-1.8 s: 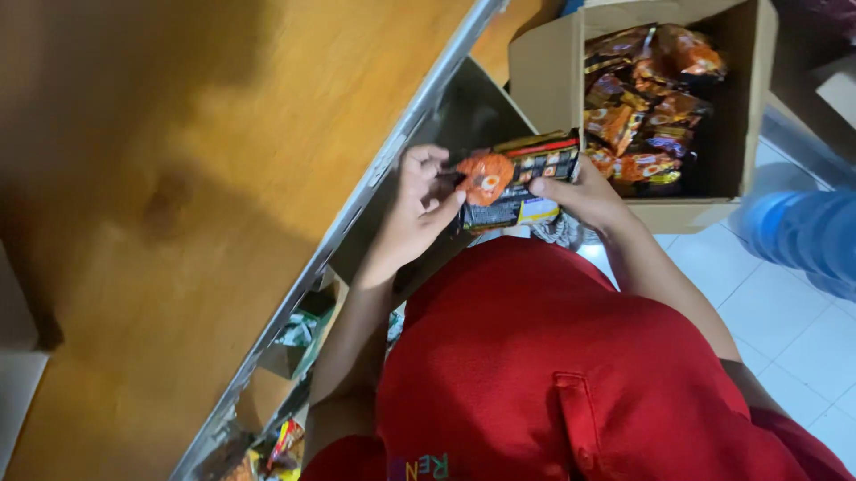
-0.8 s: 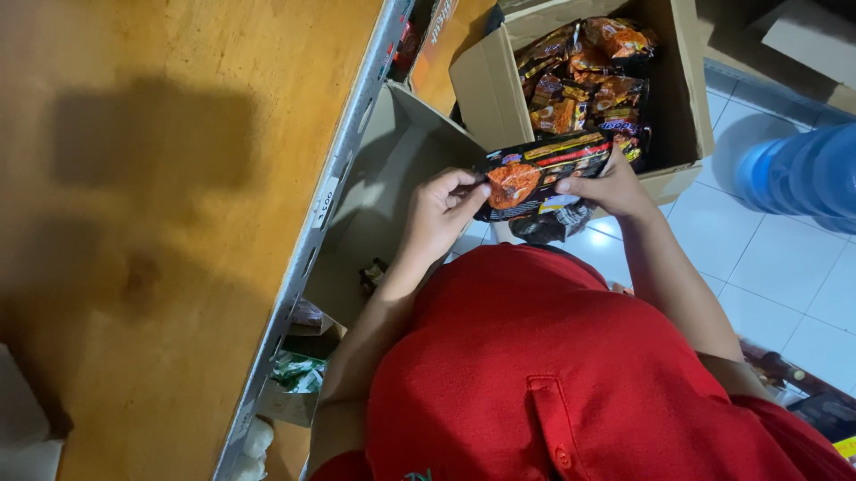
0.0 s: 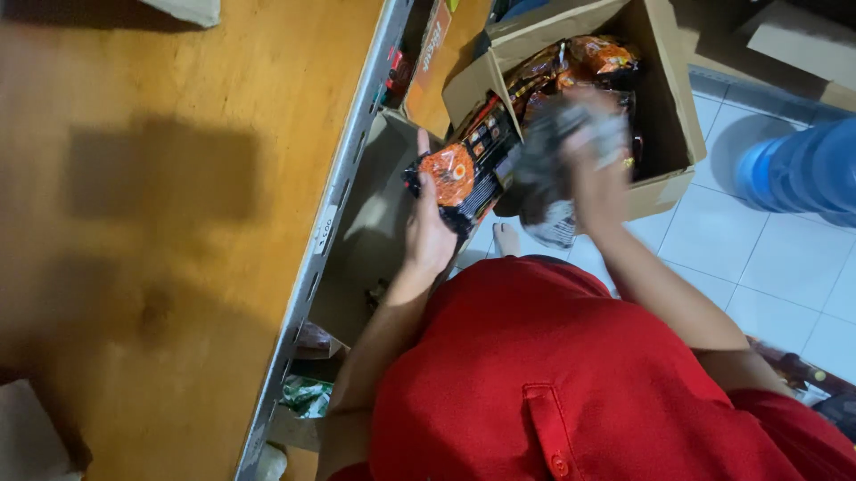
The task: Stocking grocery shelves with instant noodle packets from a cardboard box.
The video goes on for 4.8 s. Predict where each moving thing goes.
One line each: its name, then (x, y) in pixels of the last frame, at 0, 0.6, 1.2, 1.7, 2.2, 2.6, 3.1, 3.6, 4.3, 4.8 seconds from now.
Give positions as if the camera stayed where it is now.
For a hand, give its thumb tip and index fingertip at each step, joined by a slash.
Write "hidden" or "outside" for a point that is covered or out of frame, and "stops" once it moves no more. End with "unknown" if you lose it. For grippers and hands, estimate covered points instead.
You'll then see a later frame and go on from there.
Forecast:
grey checked cloth: (562, 160) (539, 168) (560, 188) (492, 199) (560, 239) (660, 201) (633, 172) (630, 163) (481, 225) (499, 215)
black and orange noodle packet: (465, 166) (481, 181) (475, 161) (442, 169) (534, 171) (680, 114) (560, 147) (564, 210) stops
black and orange noodle packet: (377, 294) (377, 294) (377, 294) (377, 294) (377, 294) (377, 294) (377, 294) (377, 294) (430, 242) (450, 246)
left hand: (432, 188)/(440, 156) (438, 173)/(441, 132) (439, 177)/(472, 160) (413, 203)/(437, 189) (499, 229)/(504, 192) (424, 207)/(417, 167) (351, 308)/(336, 291) (341, 295)/(328, 286) (397, 244)/(392, 243) (440, 244)/(445, 218)
right hand: (558, 143)/(554, 107) (525, 142)/(524, 125) (557, 178)/(549, 135) (479, 235)/(445, 197) (558, 222)/(545, 188) (709, 172)/(711, 137) (619, 125)/(621, 101) (669, 141)/(664, 121) (453, 248)/(443, 186) (466, 220)/(473, 213)

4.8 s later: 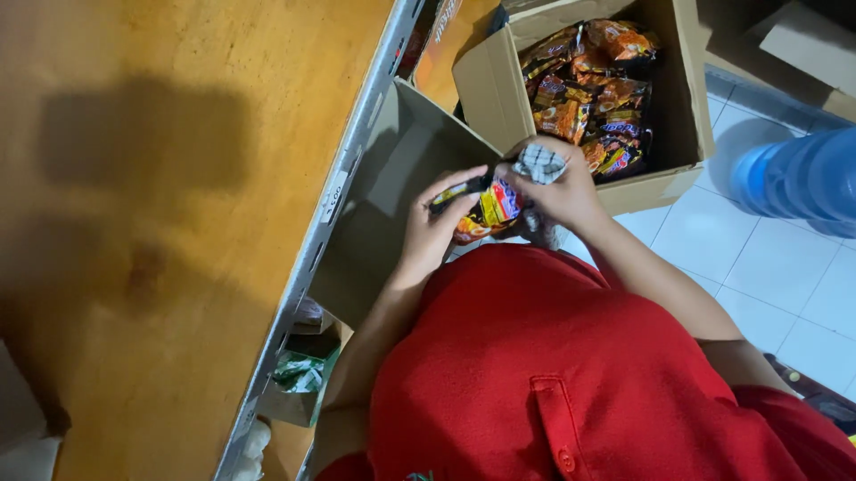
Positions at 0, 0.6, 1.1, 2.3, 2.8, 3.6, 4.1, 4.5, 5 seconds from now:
grey checked cloth: (539, 174) (522, 143) (570, 164) (533, 131) (573, 182) (562, 188) (570, 179) (503, 190) (441, 200)
black and orange noodle packet: (481, 207) (492, 172) (492, 154) (478, 191) (454, 174) (554, 111) (552, 69) hidden hidden
cardboard box with green print: hidden hidden hidden hidden hidden (378, 236) (397, 203) (410, 183) (394, 214)
left hand: (476, 200)/(482, 173) (473, 167)/(496, 154) (430, 165)/(480, 137) (468, 181)/(492, 167) (432, 165)/(467, 155) (320, 309)/(296, 311) (354, 321)/(355, 307) (371, 303)/(373, 289) (359, 316)/(307, 297)
right hand: (503, 178)/(510, 172) (486, 132)/(490, 68) (557, 134)/(559, 92) (495, 149)/(517, 75) (561, 183)/(552, 161) (579, 86)/(580, 75) (610, 110)/(630, 73) unknown

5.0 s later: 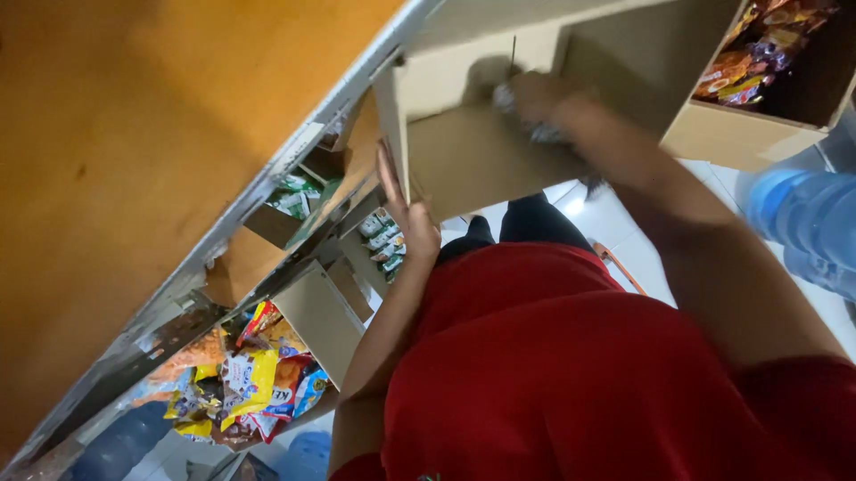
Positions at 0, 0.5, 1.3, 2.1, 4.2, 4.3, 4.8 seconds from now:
grey checked cloth: (532, 118) (508, 101) (524, 177) (554, 126) hidden (619, 46) (558, 138)
cardboard box with green print: (548, 94) (567, 102) (565, 105) (590, 126) (575, 129) (566, 126) (584, 120)
left hand: (428, 189)/(379, 141) (422, 185)/(376, 136) (421, 184)/(389, 129) (428, 174)/(403, 119) (471, 183)/(459, 123) (472, 186)/(458, 122) (480, 183)/(464, 129)
right hand: (516, 101)/(516, 88) (508, 130)/(509, 92) (549, 227)/(515, 215) (562, 144)/(553, 122) unknown

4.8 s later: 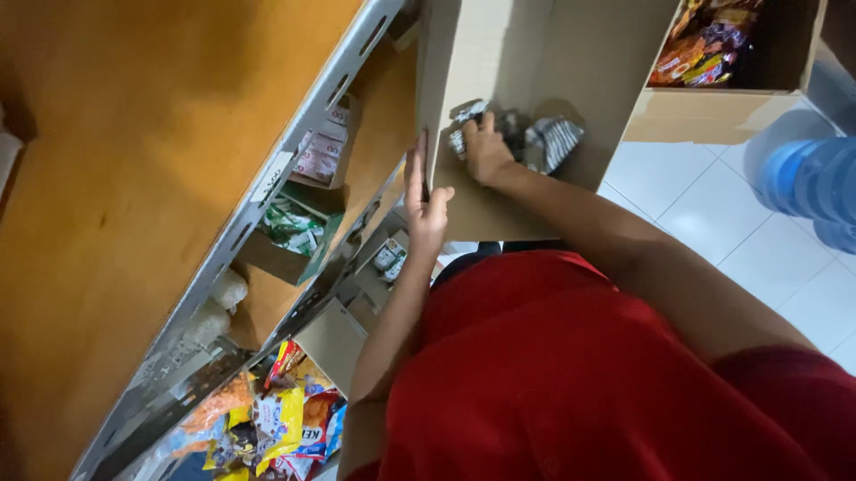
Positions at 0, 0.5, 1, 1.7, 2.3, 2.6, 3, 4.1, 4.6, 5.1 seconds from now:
grey checked cloth: (522, 136) (472, 189) (586, 190) (612, 203) (449, 159) (473, 198) (541, 120) (632, 209) (564, 230) (498, 87)
cardboard box with green print: (528, 114) (478, 104) (518, 116) (494, 102) (545, 126) (510, 113) (538, 130) (509, 144) (500, 113) (524, 130)
left hand: (444, 189)/(418, 142) (416, 173)/(383, 130) (410, 167)/(397, 107) (404, 196)/(354, 157) (424, 215)/(385, 165) (412, 211)/(369, 166) (418, 212)/(376, 151) (386, 163)/(347, 130) (458, 170)/(390, 139) (450, 186)/(405, 134)
right hand: (479, 151)/(472, 127) (478, 232)/(450, 203) (575, 131)/(579, 128) (564, 192)/(565, 176) (427, 183)/(411, 164) (511, 221)/(474, 210) (533, 133)/(521, 111) (627, 172)/(614, 167) (575, 187)/(574, 190) (477, 66)/(486, 9)

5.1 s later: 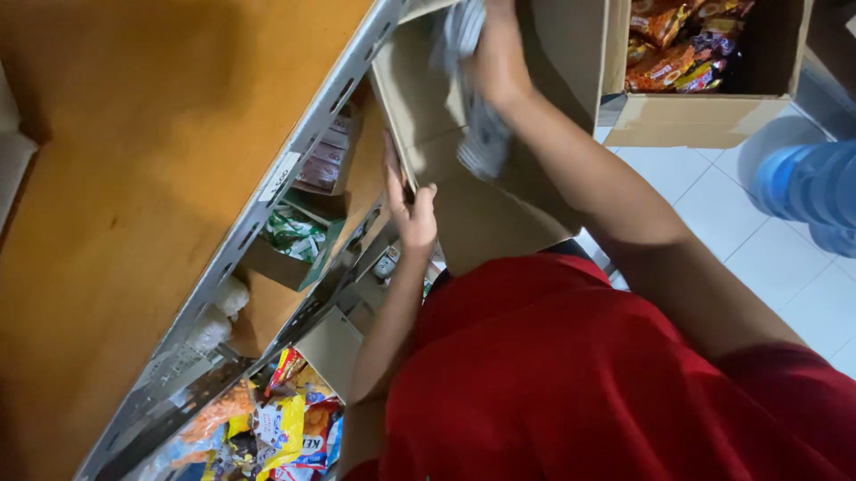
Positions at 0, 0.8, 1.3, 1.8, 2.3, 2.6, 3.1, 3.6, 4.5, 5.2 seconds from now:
grey checked cloth: (471, 94) (463, 142) (457, 156) (609, 204) (498, 141) (588, 211) (635, 142) (613, 216) (498, 132) (506, 205)
cardboard box with green print: (495, 134) (475, 117) (466, 120) (466, 137) (466, 141) (460, 152) (518, 152) (480, 166) (391, 219) (416, 192)
left hand: (425, 187)/(382, 136) (419, 187)/(379, 146) (415, 183)/(368, 141) (406, 186)/(366, 146) (417, 204)/(379, 165) (404, 210)/(381, 188) (441, 227)/(419, 198) (427, 206)/(449, 180) (503, 257)/(503, 244) (380, 255)/(375, 226)
right hand: (450, 74)/(456, 20) (435, 164)/(433, 142) (441, 208)/(436, 186) (605, 229)/(586, 206) (505, 182)/(496, 166) (605, 221)/(589, 204) (598, 158)/(601, 130) (582, 247)/(589, 193) (515, 167)/(507, 145) (529, 220)/(490, 210)

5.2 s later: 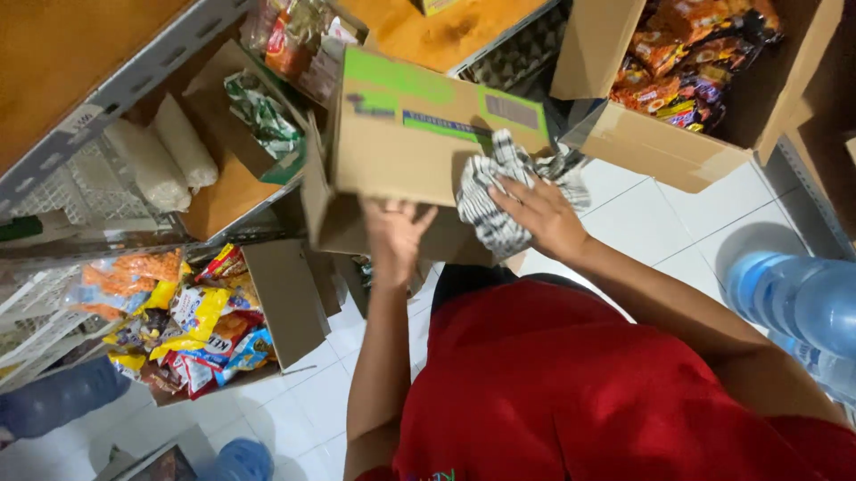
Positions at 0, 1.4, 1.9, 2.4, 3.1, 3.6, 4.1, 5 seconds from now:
grey checked cloth: (508, 190) (504, 160) (452, 148) (531, 183) (521, 186) (590, 125) (642, 200) (491, 186)
cardboard box with green print: (428, 154) (385, 162) (414, 157) (452, 174) (479, 175) (486, 187) (489, 127) (502, 153)
left hand: (375, 200)/(379, 177) (367, 250)/(388, 211) (511, 218)/(506, 184) (454, 226)/(451, 190) (442, 228)/(474, 212) (501, 229)/(514, 236) (552, 230)/(553, 223) (425, 223)/(464, 204)
right hand: (525, 213)/(493, 187) (498, 220)/(472, 198) (448, 250)/(438, 174) (520, 245)/(520, 173) (524, 225)/(534, 191) (596, 143)/(609, 111) (598, 217)/(627, 176) (462, 245)/(436, 190)

